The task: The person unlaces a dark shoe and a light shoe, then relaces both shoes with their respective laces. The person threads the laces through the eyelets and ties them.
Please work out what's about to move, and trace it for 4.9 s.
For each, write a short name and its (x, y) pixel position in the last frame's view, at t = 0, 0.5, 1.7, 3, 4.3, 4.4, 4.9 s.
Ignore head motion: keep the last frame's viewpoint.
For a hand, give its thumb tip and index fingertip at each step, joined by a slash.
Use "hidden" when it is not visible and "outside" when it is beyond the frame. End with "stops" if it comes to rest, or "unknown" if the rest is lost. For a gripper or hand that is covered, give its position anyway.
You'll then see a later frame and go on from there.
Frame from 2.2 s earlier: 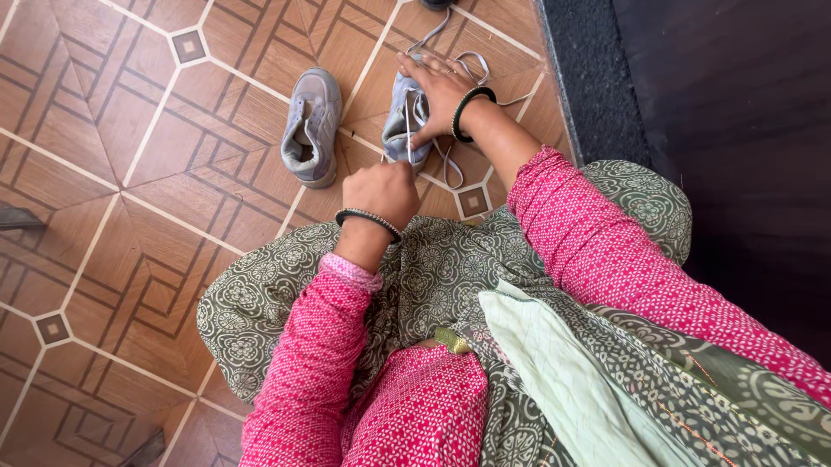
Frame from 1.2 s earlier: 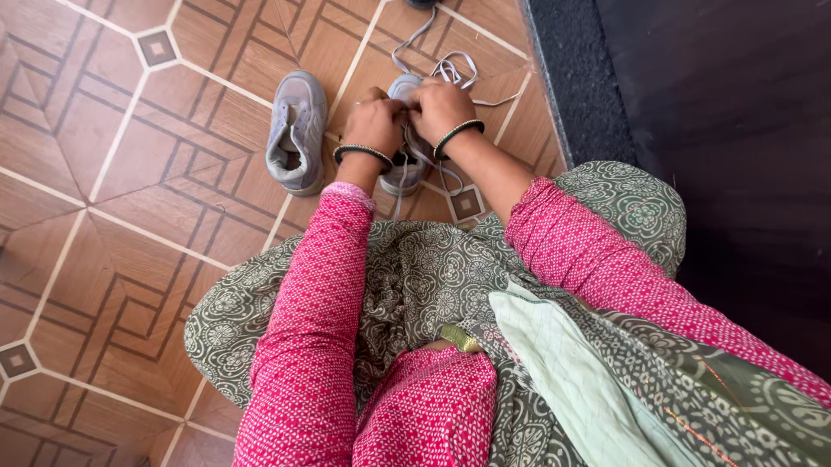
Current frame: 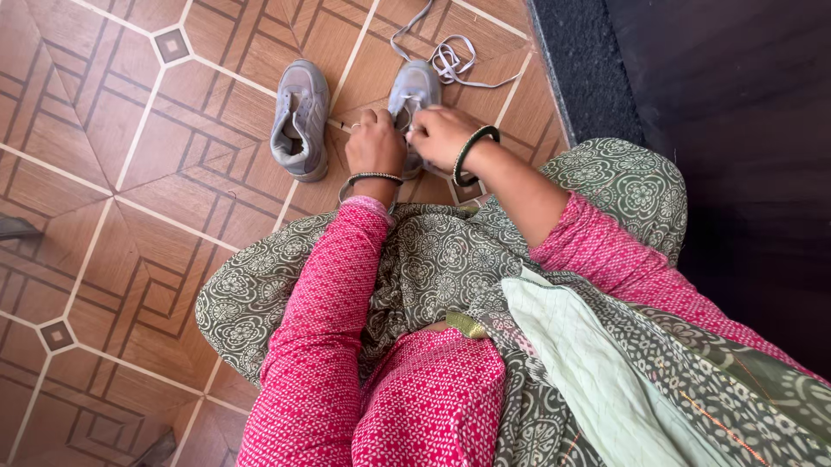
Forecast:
light grey sneaker: (413, 114) (393, 123) (401, 112) (407, 106) (406, 91) (404, 75) (406, 80)
light shoelace: (410, 114) (417, 82) (404, 116) (402, 113) (406, 101) (408, 100) (395, 96)
left hand: (395, 129)/(384, 126) (388, 113)/(382, 111) (385, 112)/(380, 110) (388, 105)/(393, 101) (383, 88)/(382, 82) (375, 79)/(375, 77) (353, 76)/(358, 73)
right hand: (411, 133)/(420, 134) (458, 52)/(456, 67) (401, 113)/(408, 105) (404, 109)/(407, 110) (398, 121)/(415, 71) (394, 135)/(426, 65) (401, 135)/(426, 86)

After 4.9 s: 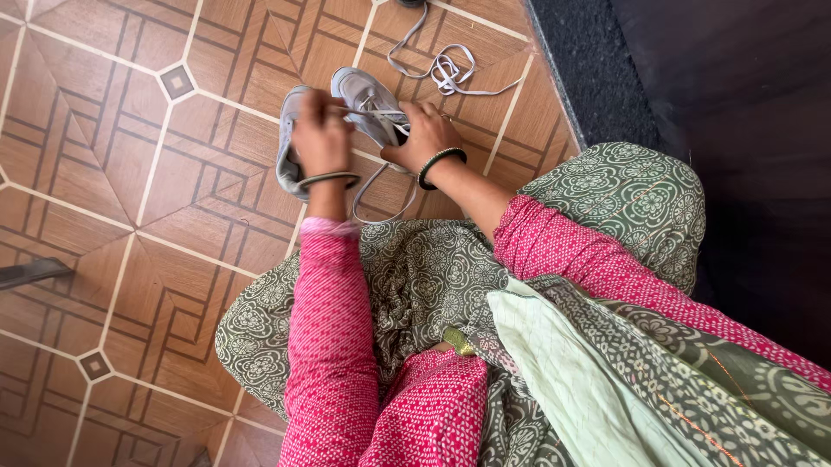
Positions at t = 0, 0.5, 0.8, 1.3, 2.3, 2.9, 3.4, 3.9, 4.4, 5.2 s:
light grey sneaker: (374, 109) (376, 114) (377, 113) (367, 135) (334, 184) (334, 184) (360, 165) (341, 166) (339, 162) (333, 164)
light shoelace: (374, 119) (276, 126) (291, 131) (362, 150) (348, 153) (363, 142) (388, 157) (369, 133) (366, 129) (360, 129)
left hand: (331, 105)/(335, 102) (76, 131)/(72, 131) (141, 113)/(128, 95) (363, 141)/(368, 134) (300, 156)/(305, 167) (363, 141)/(364, 113) (354, 126)/(363, 115) (360, 121)/(358, 114) (361, 116)/(356, 108) (350, 114)/(358, 110)
right hand: (385, 156)/(405, 104) (389, 156)/(405, 112) (390, 157)/(408, 105) (415, 168)/(423, 153) (406, 185)/(400, 171) (373, 111)/(366, 103) (385, 116)/(378, 121) (376, 131)/(385, 128) (370, 133)/(380, 134) (367, 131)/(375, 137)

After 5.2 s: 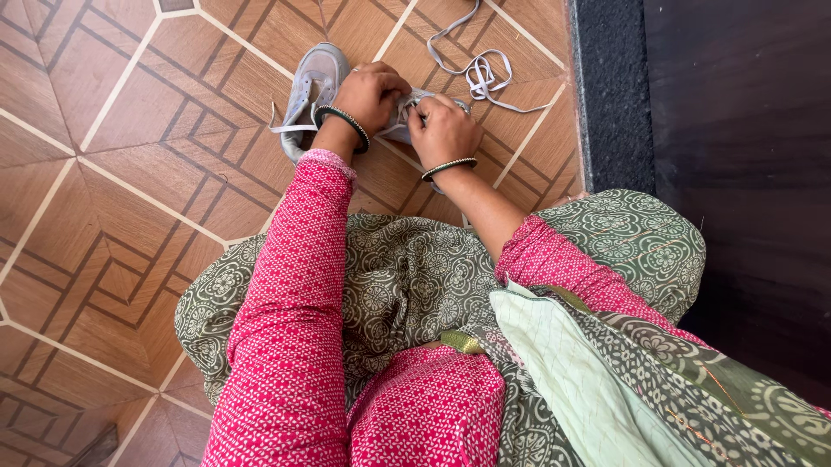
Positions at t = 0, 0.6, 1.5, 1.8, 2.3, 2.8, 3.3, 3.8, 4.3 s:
light grey sneaker: (404, 118) (402, 120) (403, 121) (402, 96) (390, 110) (412, 104) (416, 119) (416, 120) (475, 110)
light shoelace: (408, 106) (409, 108) (407, 108) (399, 96) (377, 110) (382, 125) (306, 68) (292, 77) (481, 44)
left hand: (398, 92)/(406, 91) (400, 103)/(408, 95) (401, 96)/(403, 89) (375, 70)/(381, 68) (346, 25)/(350, 23) (383, 27)/(387, 28) outside outside (465, 1)/outside
right hand: (413, 109)/(420, 118) (411, 112)/(415, 116) (411, 117)/(423, 109) (416, 145)/(435, 59) (407, 112)/(419, 79) (451, 75)/(401, 79) (431, 79)/(413, 94) (425, 78)/(413, 93) (572, 3)/(483, 44)

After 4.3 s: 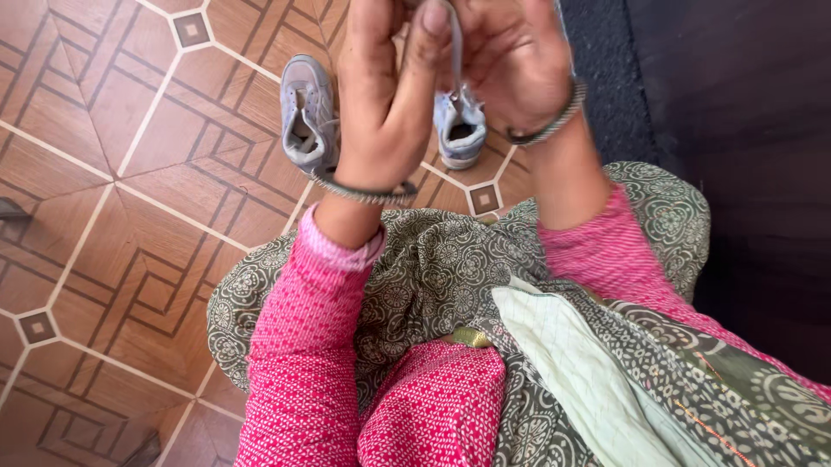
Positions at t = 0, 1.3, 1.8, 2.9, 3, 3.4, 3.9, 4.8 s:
light grey sneaker: (460, 123) (431, 118) (394, 117) (397, 111) (398, 111) (402, 111) (405, 116) (403, 126)
light shoelace: (457, 58) (450, 110) (432, 71) (431, 76) (433, 75) (418, 73) (411, 67) (394, 87)
left hand: (433, 20)/(429, 3) (419, 126)/(421, 126) (385, 121)/(374, 117) (392, 113)/(375, 111) (393, 114)/(377, 111) (395, 119)/(384, 107) (389, 112)/(389, 109) (384, 115)/(388, 103)
right hand: (547, 6)/(460, 56) (455, 84)/(460, 96) (466, 25)/(468, 45) (421, 81)/(424, 75) (419, 82)/(422, 76) (405, 87)/(403, 80) (400, 90)/(393, 84) (393, 95)/(376, 75)

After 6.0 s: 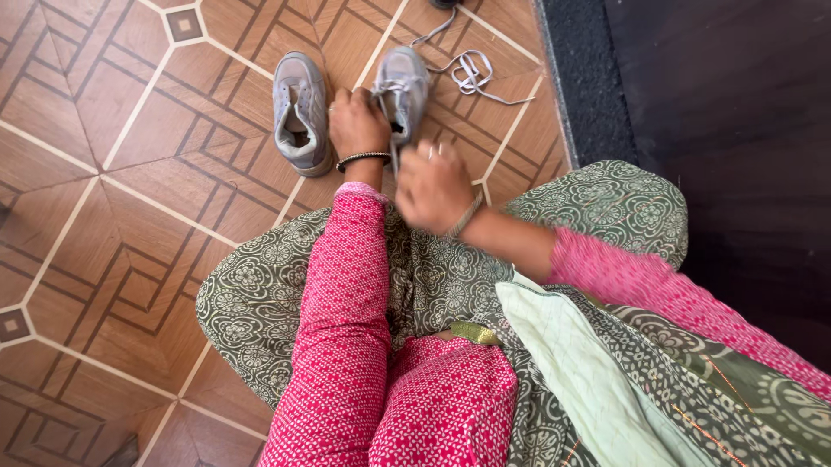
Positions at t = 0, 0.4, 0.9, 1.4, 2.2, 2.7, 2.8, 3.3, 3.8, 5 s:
light grey sneaker: (401, 99) (387, 95) (382, 109) (398, 116) (404, 121) (414, 121) (413, 120) (414, 122) (418, 126) (411, 135)
light shoelace: (393, 143) (414, 185) (438, 161) (398, 110) (401, 95) (401, 131) (396, 133) (396, 140) (394, 142) (387, 162)
left hand: (371, 102)/(368, 101) (361, 99)/(357, 99) (368, 110)/(363, 110) (368, 109)/(369, 92) (372, 56)/(387, 43) (393, 103)/(400, 77) (397, 100)/(393, 88) (401, 97)/(389, 104) (402, 98)/(391, 98) (395, 107)/(399, 108)
right hand: (400, 189)/(412, 190) (511, 314)/(514, 318) (573, 223)/(570, 226) (411, 114)/(418, 100) (423, 151)/(423, 144) (431, 113)/(424, 98) (425, 120)/(417, 103) (417, 113)/(420, 95) stops

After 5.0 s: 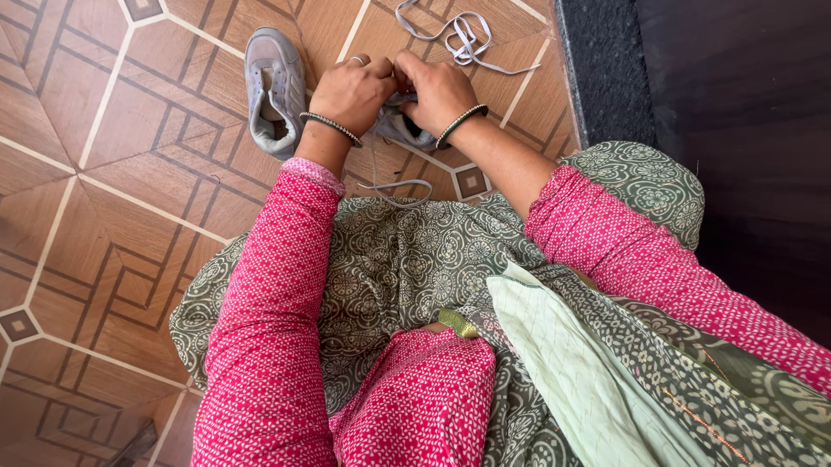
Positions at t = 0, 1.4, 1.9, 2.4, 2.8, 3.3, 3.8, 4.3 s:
light grey sneaker: (400, 119) (396, 105) (393, 101) (395, 112) (406, 114) (393, 116) (399, 114) (391, 101)
light shoelace: (377, 149) (375, 137) (376, 119) (383, 122) (407, 110) (425, 150) (388, 120) (386, 101)
left hand: (381, 90)/(386, 91) (387, 90)/(388, 81) (380, 80)/(382, 74) (381, 94)/(386, 59) (385, 159)/(402, 68) (382, 150)/(380, 57) (378, 121)/(370, 100) (370, 111)/(367, 104)
right hand: (407, 99)/(404, 75) (402, 97)/(410, 95) (392, 101)/(398, 91) (408, 107)/(415, 106) (447, 110)/(447, 109) (495, 202)/(492, 198) (431, 117)/(448, 114) (413, 97)/(411, 91)

